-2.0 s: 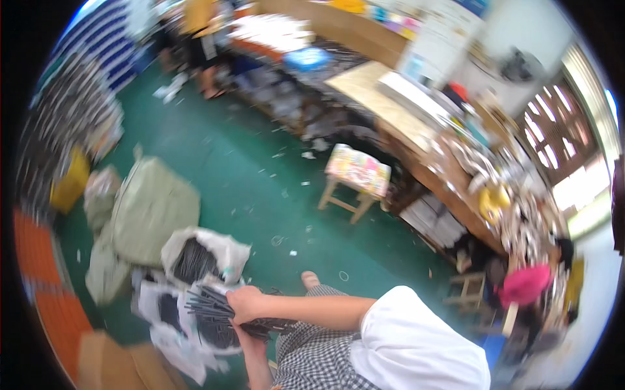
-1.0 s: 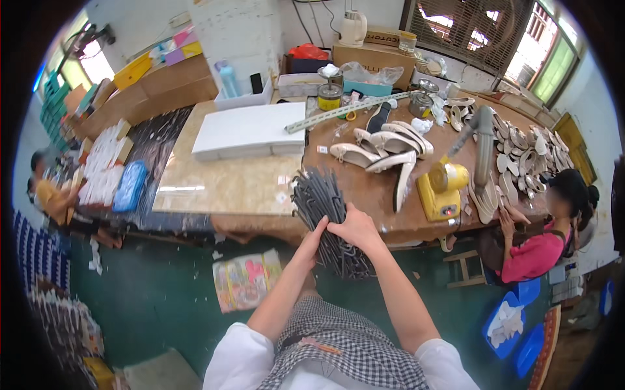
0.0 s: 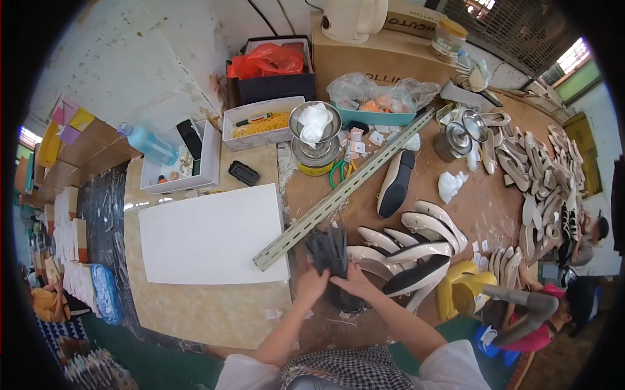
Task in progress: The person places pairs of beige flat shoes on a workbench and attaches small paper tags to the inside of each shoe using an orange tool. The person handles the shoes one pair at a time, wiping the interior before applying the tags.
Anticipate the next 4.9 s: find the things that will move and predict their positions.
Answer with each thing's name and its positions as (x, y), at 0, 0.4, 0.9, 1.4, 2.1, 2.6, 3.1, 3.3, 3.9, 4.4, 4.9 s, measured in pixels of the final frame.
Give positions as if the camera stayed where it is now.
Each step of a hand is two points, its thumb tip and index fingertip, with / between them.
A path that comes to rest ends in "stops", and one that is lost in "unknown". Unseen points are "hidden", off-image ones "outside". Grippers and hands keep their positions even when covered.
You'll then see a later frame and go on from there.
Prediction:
first bunch of paper tags: (353, 144) (353, 144) (347, 143) (342, 140) (341, 136) (372, 140) (290, 310) (284, 315) stops
second bunch of paper tags: (379, 136) (379, 136) (379, 136) (379, 136) (379, 136) hidden hidden hidden (378, 135) (369, 143) (360, 150)
left hand: (328, 268)/(314, 265) (266, 266)/(266, 265) (224, 228)/(218, 214) (223, 228)/(217, 213) unknown
right hand: (330, 280)/(342, 256) (357, 159)/(358, 159) (348, 155)/(356, 139) (344, 148)/(345, 142) (344, 136)/(344, 132) (367, 143)/(369, 137) (295, 317)/(296, 305) (314, 310)/(315, 297) (377, 141)/(387, 122) (368, 144)/(379, 130) (357, 161)/(371, 138)

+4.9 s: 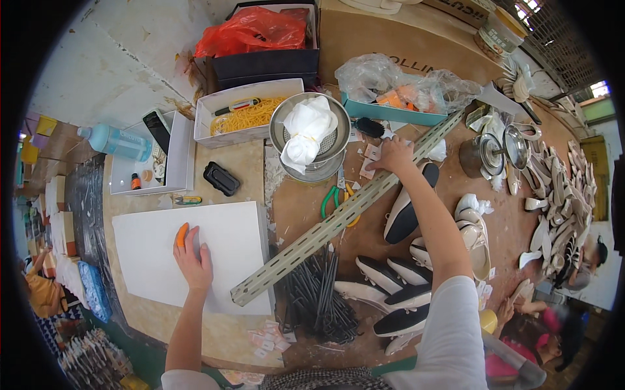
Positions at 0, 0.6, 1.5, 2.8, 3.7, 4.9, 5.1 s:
second bunch of paper tags: (374, 156) (374, 155) (276, 343) (272, 334) stops
wooden stool with colorful seat: (242, 377) (242, 377) (242, 377) (226, 365) hidden hidden hidden
right hand: (368, 170)/(388, 142) (372, 163)/(388, 140) (275, 345)/(272, 332) (354, 384)/(358, 379) (292, 338)/(298, 335) (327, 339)/(328, 335) (383, 339)/(384, 330)

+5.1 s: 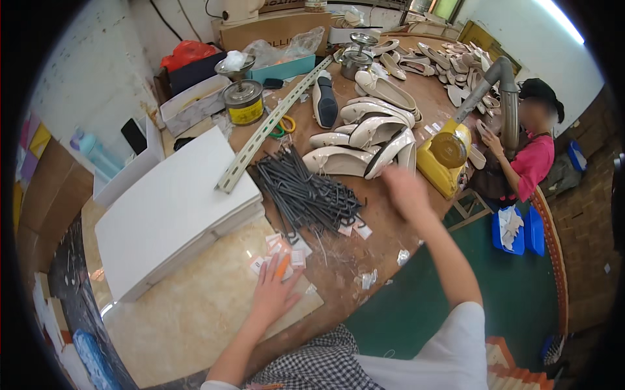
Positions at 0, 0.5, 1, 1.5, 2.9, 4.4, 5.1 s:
beige flat shoe with bow: (390, 153) (392, 138) (236, 297) (200, 331) (200, 331) (195, 327) (195, 327)
beige flat shoe with bow: (407, 161) (407, 161) (384, 172) (230, 304) (201, 309) stops
left hand: (299, 296)/(299, 271) (292, 295)/(293, 268) (244, 297)/(236, 283) (190, 336)/(190, 329) (200, 338)/(180, 321) (263, 305)/(264, 291) (277, 339)/(272, 335)
right hand: (384, 186)/(376, 176) (416, 133)/(409, 122) (363, 201)/(369, 175) (256, 298)/(244, 299) (331, 236)/(331, 231) (282, 297)/(284, 294) (282, 321)/(275, 314)

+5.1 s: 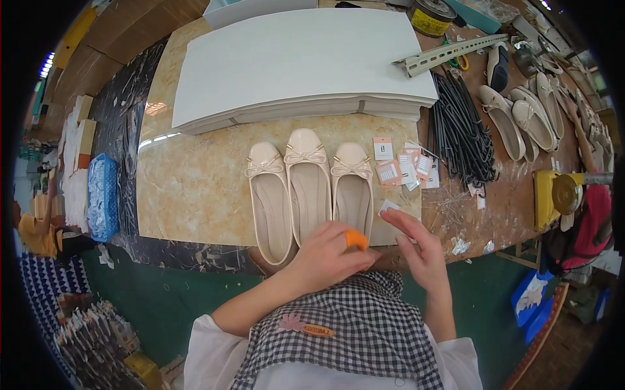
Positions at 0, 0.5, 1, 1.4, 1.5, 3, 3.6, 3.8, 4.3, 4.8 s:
small paper tag: (389, 209) hidden hidden hidden hidden (362, 236) (362, 232) (360, 234) stops
left hand: (365, 257)/(367, 250) (333, 234)/(333, 225) (327, 233)/(331, 222) (328, 233)/(330, 224) (328, 233)/(330, 225) (342, 215)/(347, 211) (341, 222)/(340, 217) (342, 222)/(342, 217) (346, 222)/(346, 217) (394, 218)/(393, 211)
right hand: (387, 241)/(385, 230) (356, 210)/(355, 204) (350, 211)/(344, 205) (349, 211)/(343, 202) (349, 212)/(343, 203) (361, 227)/(358, 221) (358, 218)/(358, 214) (354, 221)/(356, 217) (355, 224)/(357, 221) (460, 187)/(462, 187)

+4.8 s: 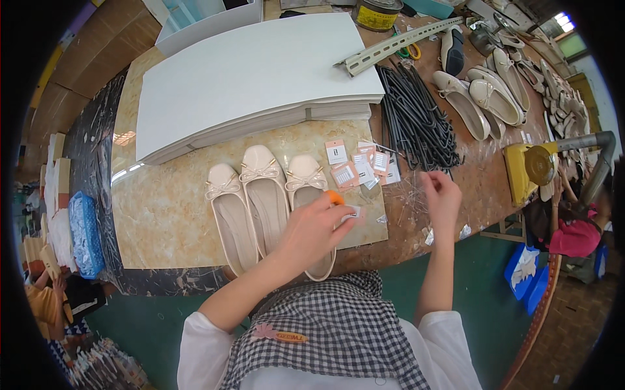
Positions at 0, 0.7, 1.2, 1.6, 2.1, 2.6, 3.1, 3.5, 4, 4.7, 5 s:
small paper tag: (345, 175) (351, 176) (362, 200) (354, 210) (302, 245) hidden hidden hidden hidden (280, 233) (278, 226)
left hand: (354, 219)/(353, 213) (347, 173)/(352, 163) (361, 192)/(362, 189) (355, 205)/(357, 200) (299, 244)/(295, 239) (266, 229)/(260, 222) (264, 233)/(260, 225) (254, 232)/(250, 221) (258, 224)/(255, 211) (254, 210)/(264, 210) (261, 214)/(264, 208)
right hand: (423, 177)/(425, 177) (405, 199)/(398, 192) (375, 202)/(376, 200) (368, 209)/(369, 207) (316, 244)/(306, 227) (274, 215)/(270, 209) (272, 225)/(272, 220) (274, 222)/(280, 219) (269, 218)/(270, 213) (277, 226)/(272, 222) (280, 217)/(278, 210)

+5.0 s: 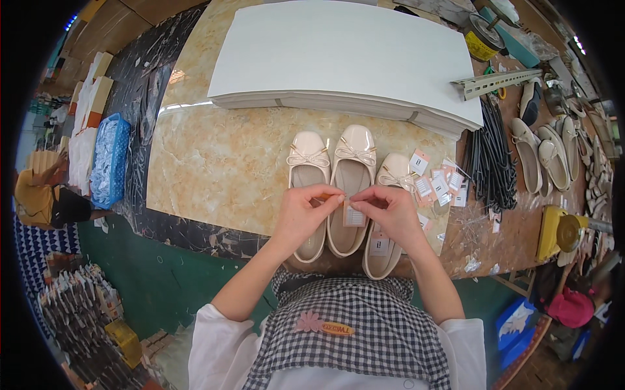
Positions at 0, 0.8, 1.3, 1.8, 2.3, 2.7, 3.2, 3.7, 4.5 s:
small paper tag: (354, 214) (355, 210) (350, 211) (346, 218) (341, 200) (337, 188) (337, 188) hidden hidden
small paper tag: hidden hidden hidden hidden hidden (413, 180) (410, 184) (510, 236) (500, 232)
left hand: (338, 196)/(342, 191) (337, 201)/(338, 198) (335, 199)/(336, 197) (335, 201)/(335, 201) (385, 228)/(390, 218) (400, 228)/(413, 213) (400, 222)/(412, 210) (501, 231)/(515, 231) (491, 227)/(510, 227)
right hand: (357, 205)/(355, 198) (353, 203)/(350, 197) (351, 204)/(349, 198) (347, 207)/(346, 202) (409, 175)/(418, 170) (433, 167)/(431, 165) (515, 211)/(511, 201) (507, 241)/(511, 242) (493, 242)/(496, 241)

